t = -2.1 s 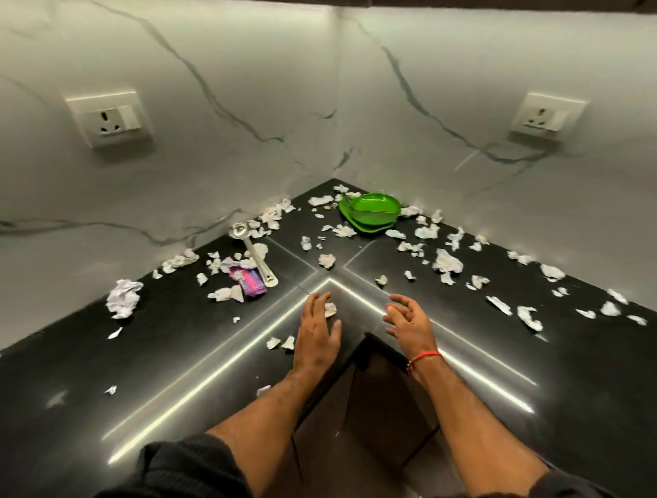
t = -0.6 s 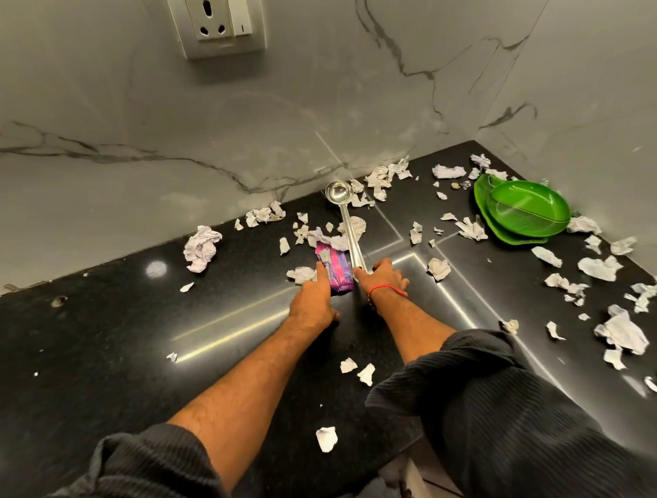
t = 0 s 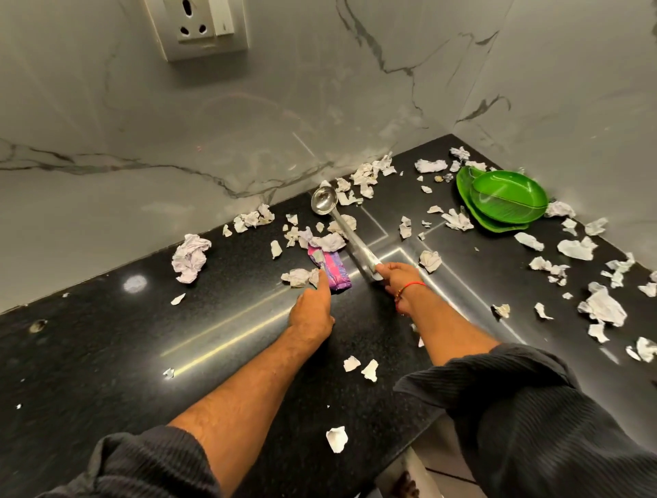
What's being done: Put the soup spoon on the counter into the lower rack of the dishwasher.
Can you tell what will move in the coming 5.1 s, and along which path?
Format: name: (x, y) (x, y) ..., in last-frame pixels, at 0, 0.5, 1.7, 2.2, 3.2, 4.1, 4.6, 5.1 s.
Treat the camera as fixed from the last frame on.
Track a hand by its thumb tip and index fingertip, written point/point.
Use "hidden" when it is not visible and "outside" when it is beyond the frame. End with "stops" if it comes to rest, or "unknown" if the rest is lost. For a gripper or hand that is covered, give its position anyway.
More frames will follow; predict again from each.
steel soup ladle: (344, 226) (420, 260) outside outside outside outside outside hidden
left hand: (330, 321)/(319, 269) (361, 267)/(345, 246) outside outside outside outside outside outside
right hand: (375, 269)/(379, 271) (491, 334)/(488, 337) outside outside outside outside outside outside

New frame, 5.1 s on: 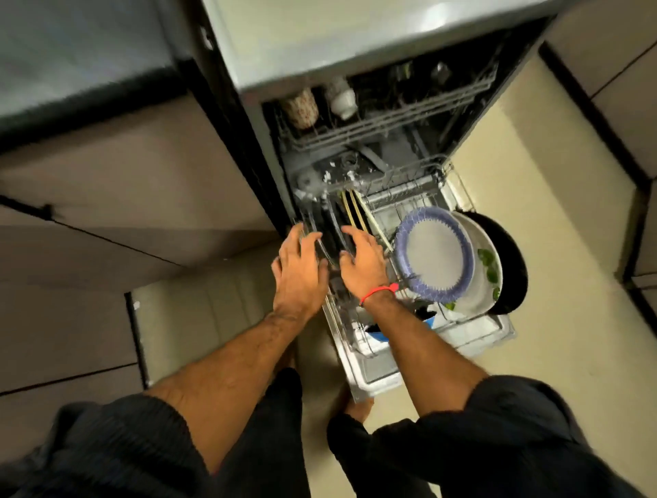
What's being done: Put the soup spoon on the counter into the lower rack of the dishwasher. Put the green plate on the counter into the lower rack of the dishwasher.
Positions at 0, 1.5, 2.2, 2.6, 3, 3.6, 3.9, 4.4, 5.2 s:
left hand: (317, 261)/(312, 232) outside outside outside outside outside outside outside outside
right hand: (341, 252)/(339, 225) outside outside outside outside outside outside outside outside

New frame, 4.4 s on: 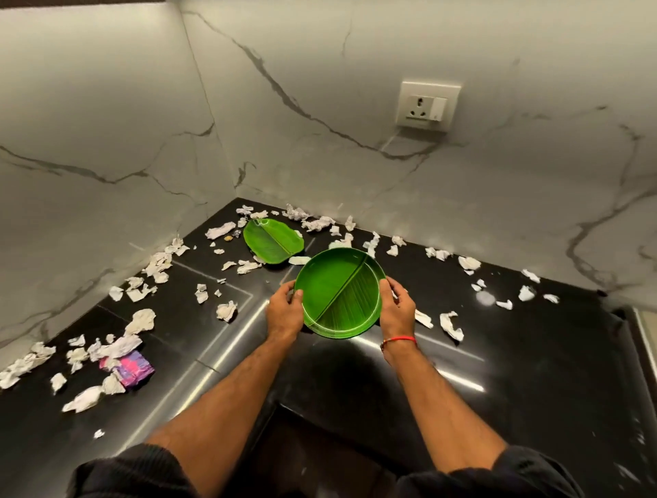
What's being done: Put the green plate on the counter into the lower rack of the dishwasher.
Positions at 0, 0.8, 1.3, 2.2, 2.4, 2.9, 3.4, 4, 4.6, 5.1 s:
round green plate: (340, 293) (457, 435) outside outside outside outside outside outside outside outside
left hand: (301, 292)/(299, 284) (402, 404)/(406, 392) outside outside outside outside outside outside outside outside/(480, 465)
right hand: (382, 284)/(382, 279) outside/(547, 495) outside unknown

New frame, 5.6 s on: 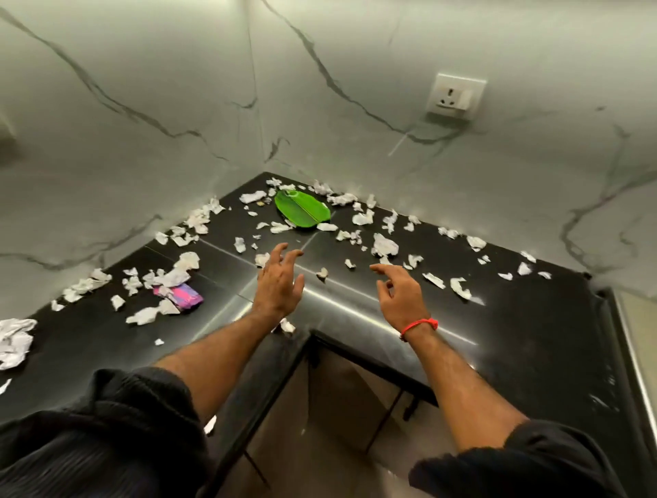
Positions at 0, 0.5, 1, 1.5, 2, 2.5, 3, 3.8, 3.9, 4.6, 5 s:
leaf-shaped green plate: (302, 208) (302, 208) (302, 208) (301, 205) (332, 230) (394, 261) (484, 343) outside outside outside outside
left hand: (300, 277)/(298, 253) (294, 239)/(288, 221) (304, 254)/(280, 226) (303, 256)/(278, 229) (295, 213)/(281, 212) (348, 254)/(346, 235) (436, 321)/(441, 297) outside outside outside outside
right hand: (379, 281)/(370, 266) (340, 238)/(336, 229) (313, 227)/(315, 223) (302, 223)/(309, 222) (358, 248)/(363, 246) (435, 294)/(439, 289) (551, 397)/(572, 389) outside outside outside outside

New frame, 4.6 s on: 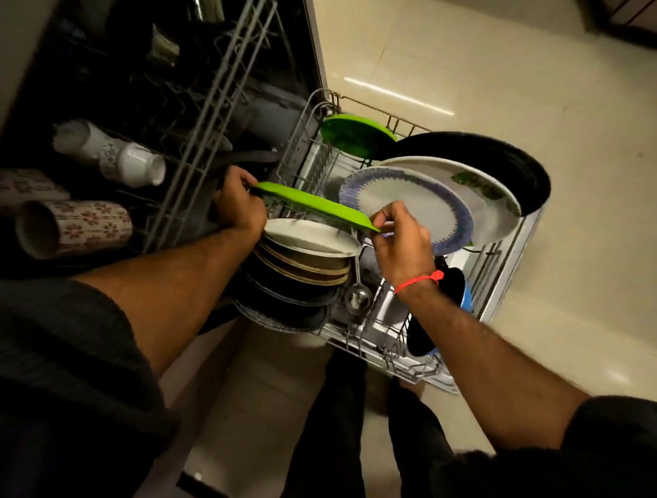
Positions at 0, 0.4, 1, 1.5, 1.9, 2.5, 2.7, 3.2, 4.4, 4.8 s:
leaf-shaped green plate: (316, 205) (305, 120) (340, 139) (346, 155) (334, 165) stops
left hand: (247, 198)/(253, 180) (245, 132)/(246, 113) (296, 136)/(307, 125) (310, 147)/(311, 141) (315, 170)/(306, 141) (364, 244)/(344, 213) (379, 305)/(356, 274) (383, 343)/(359, 313) (462, 344)/(427, 338) (477, 352)/(439, 357)
right hand: (380, 233)/(377, 218) (371, 120)/(362, 102) (387, 133)/(383, 123) (381, 149)/(378, 138) (378, 141)/(369, 125) (418, 244)/(391, 230) (442, 288)/(415, 271) (452, 310)/(428, 281) (520, 274)/(482, 258) (515, 286)/(481, 266)

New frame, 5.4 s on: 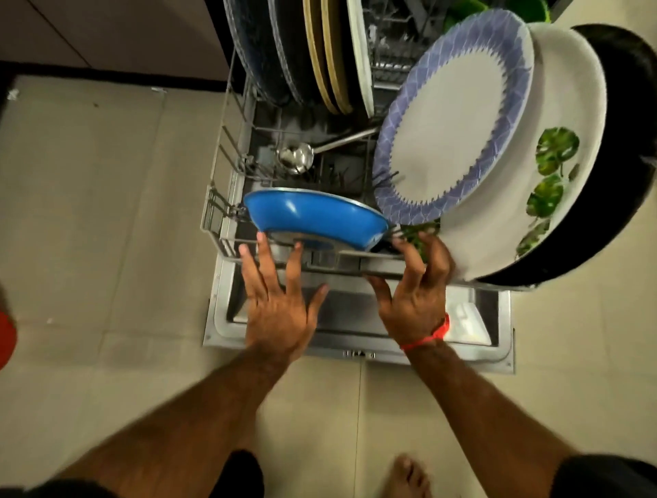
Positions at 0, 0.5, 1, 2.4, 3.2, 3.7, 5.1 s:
wire dishwasher plate rack: (370, 149) (385, 91) (396, 54) (398, 32) (396, 27) (397, 27) outside
left hand: (326, 281)/(292, 238) (331, 172)/(312, 139) (342, 117)/(309, 73) (314, 102)/(314, 48) (307, 104)/(315, 44) (310, 104)/(316, 45) (305, 42)/outside
right hand: (367, 265)/(400, 236) (380, 159)/(416, 120) (378, 106)/(415, 54) (409, 97)/(425, 10) (416, 95)/(424, 4) (414, 99)/(422, 16) (423, 42)/outside

